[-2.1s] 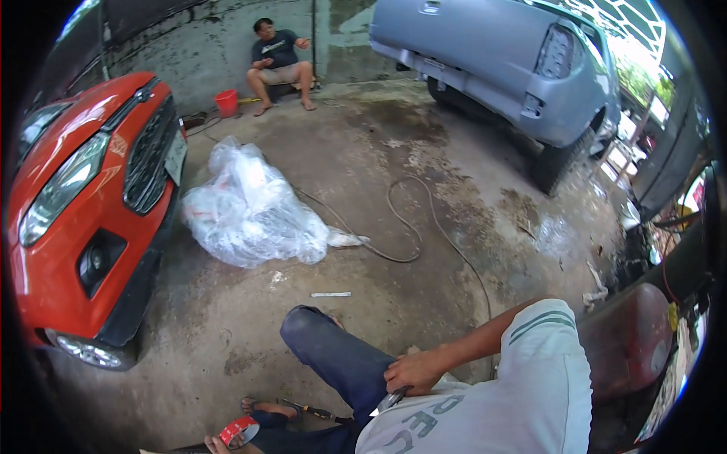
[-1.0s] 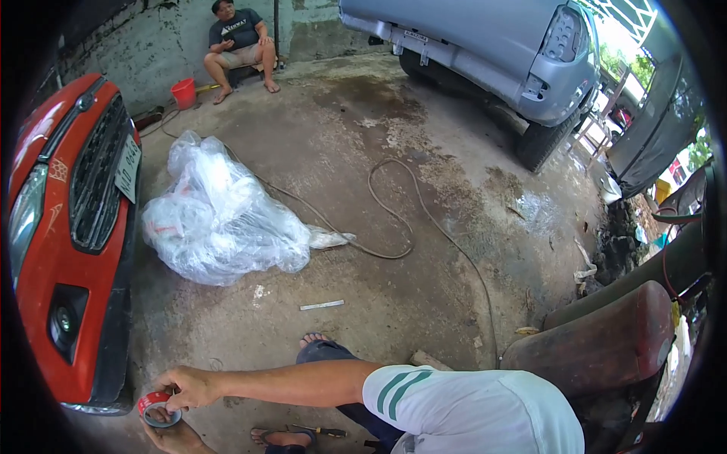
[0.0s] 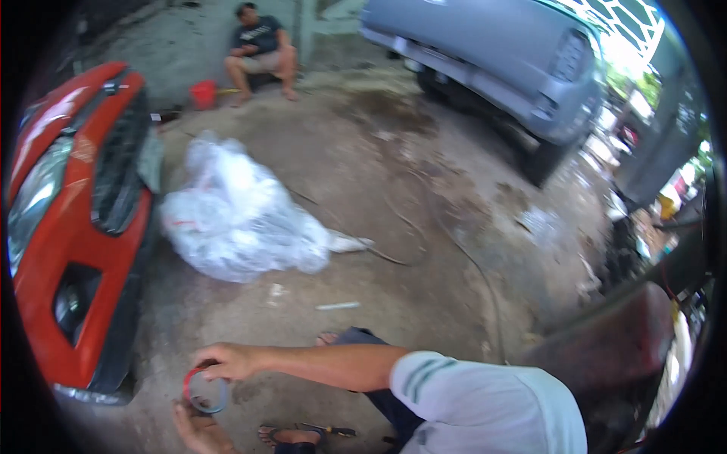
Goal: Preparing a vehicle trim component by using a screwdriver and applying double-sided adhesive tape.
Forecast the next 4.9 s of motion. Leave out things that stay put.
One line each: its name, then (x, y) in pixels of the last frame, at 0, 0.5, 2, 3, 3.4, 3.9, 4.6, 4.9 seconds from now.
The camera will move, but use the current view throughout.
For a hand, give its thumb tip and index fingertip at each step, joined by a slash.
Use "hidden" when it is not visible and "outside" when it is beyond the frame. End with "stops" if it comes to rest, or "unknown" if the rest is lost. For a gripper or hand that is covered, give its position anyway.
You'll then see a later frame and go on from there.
red double-sided tape roll: (206, 389) (214, 383) (201, 379) (210, 373) (211, 376) (211, 375) (210, 372) (214, 353)
left hand: (177, 400)/(179, 391) (189, 397)/(183, 387) (199, 391)/(189, 385) (209, 386)/(193, 378) (208, 387)/(191, 379) (209, 387)/(189, 381) (214, 391)/(193, 383) (209, 385)/(199, 380)
right hand: (209, 375)/(197, 368) (209, 370)/(197, 365) (214, 369)/(199, 348) (209, 374)/(211, 381) (208, 376)/(213, 382) (209, 377)/(211, 383) (213, 386)/(215, 386) (226, 372)/(223, 369)

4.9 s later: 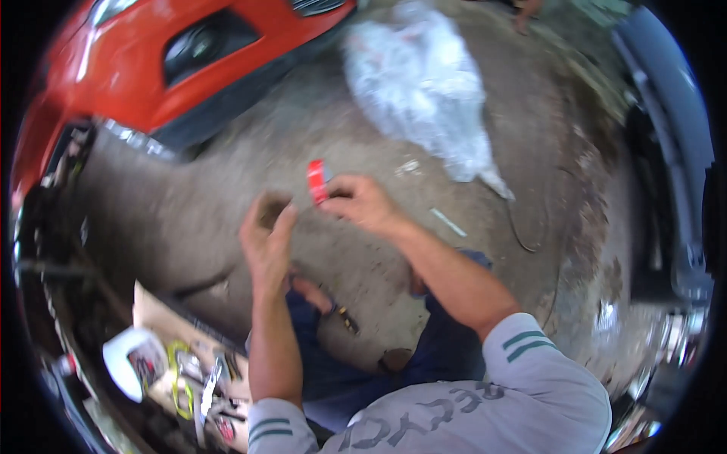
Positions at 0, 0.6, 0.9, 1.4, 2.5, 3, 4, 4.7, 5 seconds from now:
red double-sided tape roll: (319, 182) (297, 200) (294, 202) (279, 215) (292, 213) stops
left hand: (289, 209)/(281, 198) (308, 220)/(274, 179) (306, 224)/(270, 180) (285, 226)/(265, 191) (296, 220)/(281, 192) (294, 223)/(276, 191) (293, 221)/(271, 192) (299, 226)/(281, 197) (295, 221)/(275, 197)
right hand: (317, 208)/(315, 203) (314, 230)/(313, 222) (312, 233)/(309, 226) (299, 239)/(293, 226) (308, 222)/(302, 208) (307, 223)/(305, 214) (308, 221)/(306, 218) (309, 229)/(314, 228) (309, 226)/(312, 223)

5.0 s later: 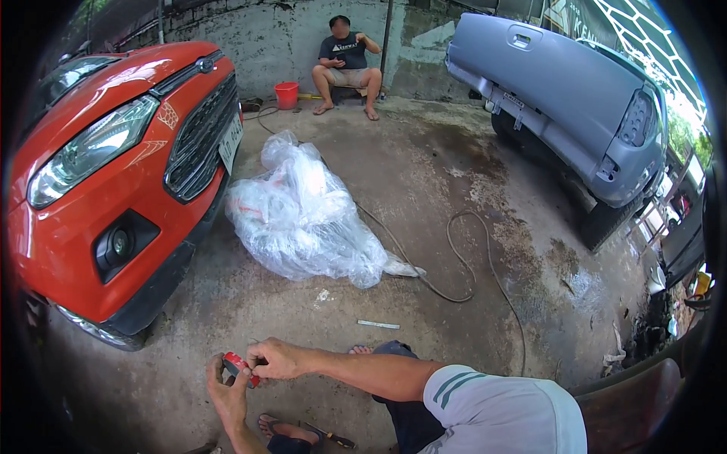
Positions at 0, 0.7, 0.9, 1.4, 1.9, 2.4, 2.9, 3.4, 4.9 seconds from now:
red double-sided tape roll: (240, 369) (232, 365) (231, 365) (233, 363) (247, 356) (251, 363) (252, 360) (243, 348) (227, 362)
left hand: (244, 371)/(222, 356) (227, 361)/(215, 352) (226, 362)/(213, 353) (228, 361)/(215, 351) (244, 349)/(234, 343) (241, 354)/(236, 353) (260, 365)/(246, 350) (259, 360)/(237, 349) (238, 370)/(216, 358)
right hand: (254, 372)/(256, 369) (243, 361)/(232, 349) (241, 362)/(230, 349) (241, 359)/(228, 339) (251, 351)/(241, 333) (253, 354)/(238, 330) (254, 353)/(239, 330) (251, 349)/(241, 334) (245, 370)/(241, 362)

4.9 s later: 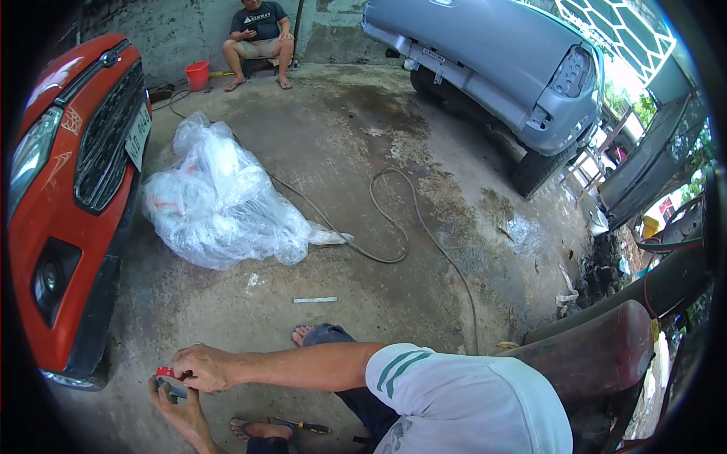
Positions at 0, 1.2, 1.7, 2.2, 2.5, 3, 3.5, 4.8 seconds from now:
left hand: (185, 386)/(162, 379) (183, 389)/(159, 380) (188, 389)/(164, 379) (197, 389)/(183, 385) (191, 385)/(181, 385) (169, 380)/(165, 371) (163, 396)/(151, 386) (158, 386)/(141, 381)
right hand: (190, 386)/(184, 378) (190, 385)/(183, 377) (191, 381)/(188, 378) (197, 384)/(196, 382) (191, 379)/(190, 376) (184, 385)/(164, 362) (183, 383)/(159, 356) (186, 376)/(166, 356)

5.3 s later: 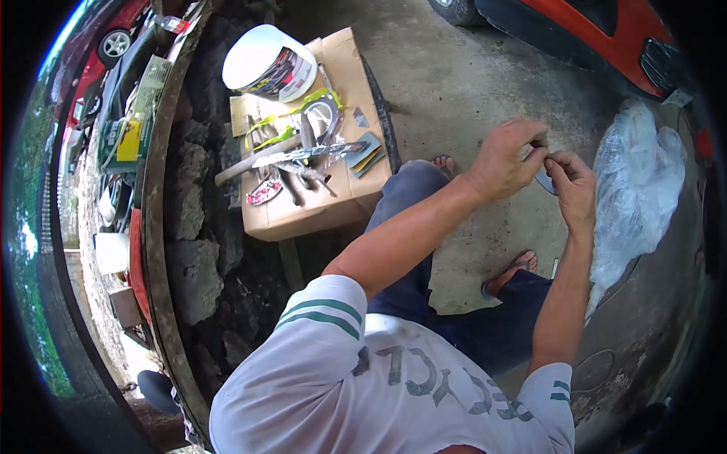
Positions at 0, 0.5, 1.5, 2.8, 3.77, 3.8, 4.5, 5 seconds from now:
red double-sided tape roll: (546, 173) (538, 181) (577, 188) (590, 196) (578, 189) (578, 189) (571, 194) (583, 211)
chrome lettered emblem strip: (309, 153) (306, 151) (534, 156) (533, 189) (526, 187) (526, 185) (518, 180) (513, 196)
left hand: (541, 151)/(543, 135) (346, 151)/(349, 134) (566, 127)/(571, 128) (570, 170)/(570, 160) (562, 171)/(561, 155) (562, 170)/(561, 152) (556, 171)/(557, 140) (555, 183)/(552, 192)
right hand: (548, 161)/(546, 158) (545, 175)/(541, 165) (594, 193)/(591, 173) (596, 211)/(599, 185) (585, 205)/(589, 181) (585, 204)/(588, 180) (564, 190)/(564, 185) (581, 206)/(579, 204)

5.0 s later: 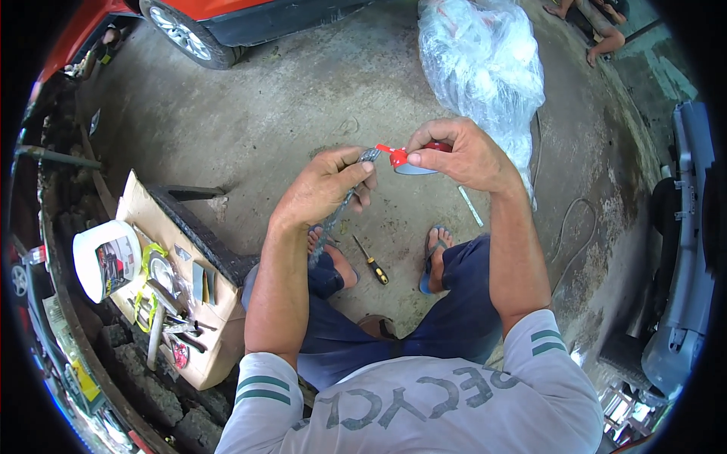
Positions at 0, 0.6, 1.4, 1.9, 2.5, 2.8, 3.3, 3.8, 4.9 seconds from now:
red double-sided tape roll: (419, 159) (424, 167) (424, 168) (425, 167) (424, 162) (439, 167) (484, 271) (477, 268) (410, 174)
chrome lettered emblem strip: (341, 207) (344, 204) (348, 207) (349, 205) (366, 265) (374, 293) (386, 334) (369, 315) (383, 257)
flat metal blade: hidden hidden hidden hidden hidden hidden (428, 367) hidden (375, 276)
left hand: (367, 161)/(373, 169) (373, 171)/(380, 179) (384, 167)/(387, 178) (385, 164)/(387, 179) (386, 162)/(377, 183) (404, 174)/(401, 191) (449, 281)/(440, 295) (445, 273)/(432, 279) (407, 206)/(406, 223)
right hand: (411, 159)/(410, 155) (413, 173)/(413, 171) (410, 173)/(412, 171) (412, 172)/(414, 171) (412, 166)/(413, 164) (436, 173)/(425, 152) (469, 294)/(473, 281) (428, 340)/(430, 327) (381, 275)/(386, 276)

